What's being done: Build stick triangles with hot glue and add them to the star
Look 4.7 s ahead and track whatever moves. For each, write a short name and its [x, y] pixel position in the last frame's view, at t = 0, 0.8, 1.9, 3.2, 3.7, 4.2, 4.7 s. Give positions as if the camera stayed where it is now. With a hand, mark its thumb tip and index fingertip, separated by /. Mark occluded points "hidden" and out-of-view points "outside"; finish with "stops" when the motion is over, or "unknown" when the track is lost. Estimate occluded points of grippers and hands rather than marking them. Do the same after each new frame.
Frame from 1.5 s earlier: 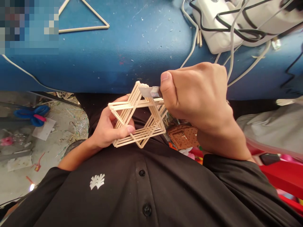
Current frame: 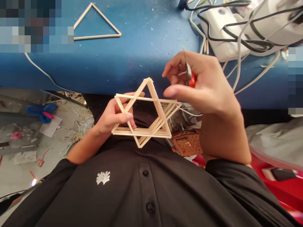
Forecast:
layered wooden stick star: [144, 114] [137, 114] [136, 118] [138, 115] [136, 115] [138, 115] [135, 113]
orange utility knife: [174, 86] [191, 61] [165, 106] [168, 96] [164, 96] [163, 95] [160, 87]
left hand: [134, 118]/[143, 96] [135, 113]/[144, 98] [127, 124]/[134, 86] [136, 124]/[136, 85] [140, 126]/[136, 87] [140, 125]/[138, 87] [131, 120]/[138, 87]

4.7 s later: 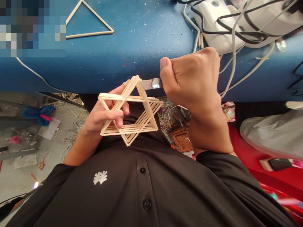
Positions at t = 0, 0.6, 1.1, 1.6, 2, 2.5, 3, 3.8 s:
layered wooden stick star: [131, 112] [133, 113] [133, 112] [136, 115] [134, 120] [134, 107] [137, 106] [136, 114]
orange utility knife: [156, 83] [154, 97] [155, 92] [177, 63] [176, 76] [186, 80] [180, 85] [158, 93]
left hand: [127, 118]/[134, 85] [127, 125]/[134, 85] [129, 126]/[133, 85] [131, 120]/[137, 88] [111, 99]/[139, 92] [121, 109]/[128, 78] [81, 91]/[127, 81] [133, 119]/[135, 83]
right hand: [159, 57]/[180, 76] [153, 73]/[167, 99] [155, 68]/[163, 93] [147, 86]/[158, 84] [139, 91]/[145, 91] [154, 78]/[157, 84] [150, 90]/[148, 87] [157, 77]/[179, 96]

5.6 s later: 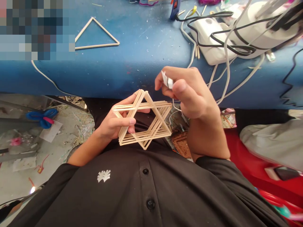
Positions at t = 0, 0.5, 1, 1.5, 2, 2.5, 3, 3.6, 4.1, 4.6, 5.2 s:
layered wooden stick star: [143, 120] [142, 122] [138, 120] [142, 121] [136, 116] [139, 112] [139, 112] [136, 107] [137, 97] [127, 94] [128, 100]
orange utility knife: hidden [156, 99] [171, 74] [158, 101] [151, 74] [191, 70] [184, 69] [176, 74] [205, 77] [281, 109] [279, 46]
left hand: [138, 121]/[144, 91] [136, 123]/[144, 93] [133, 126]/[142, 93] [131, 124]/[146, 95] [129, 116]/[149, 99] [136, 110]/[148, 86] [138, 112]/[150, 91] [141, 112]/[148, 87] [150, 113]/[150, 81] [140, 109]/[130, 75] [133, 90]/[141, 61]

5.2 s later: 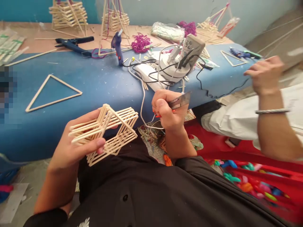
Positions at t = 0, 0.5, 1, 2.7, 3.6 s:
layered wooden stick star: [105, 134] hidden hidden [110, 92] [110, 92]
orange utility knife: [175, 103] [184, 101] [218, 67] [87, 35] [21, 35]
right hand: [156, 100]/[158, 113] [191, 69]/[190, 91] [190, 65]/[191, 83] [97, 48]/[92, 42] [45, 47]/[35, 44]

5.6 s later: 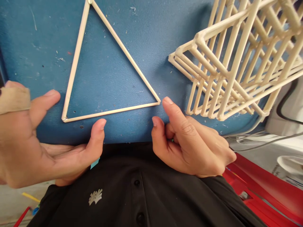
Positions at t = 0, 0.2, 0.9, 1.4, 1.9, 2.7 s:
right hand: [159, 116]/[163, 100] [158, 116]/[162, 99] [157, 119]/[160, 93] [154, 116]/[148, 98] [159, 106]/[160, 95] [164, 105]/[157, 105]

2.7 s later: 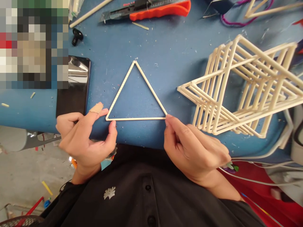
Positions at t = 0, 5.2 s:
left hand: [111, 122]/[103, 104] [102, 119]/[105, 114]
right hand: [174, 119]/[169, 118] [166, 120]/[168, 112]

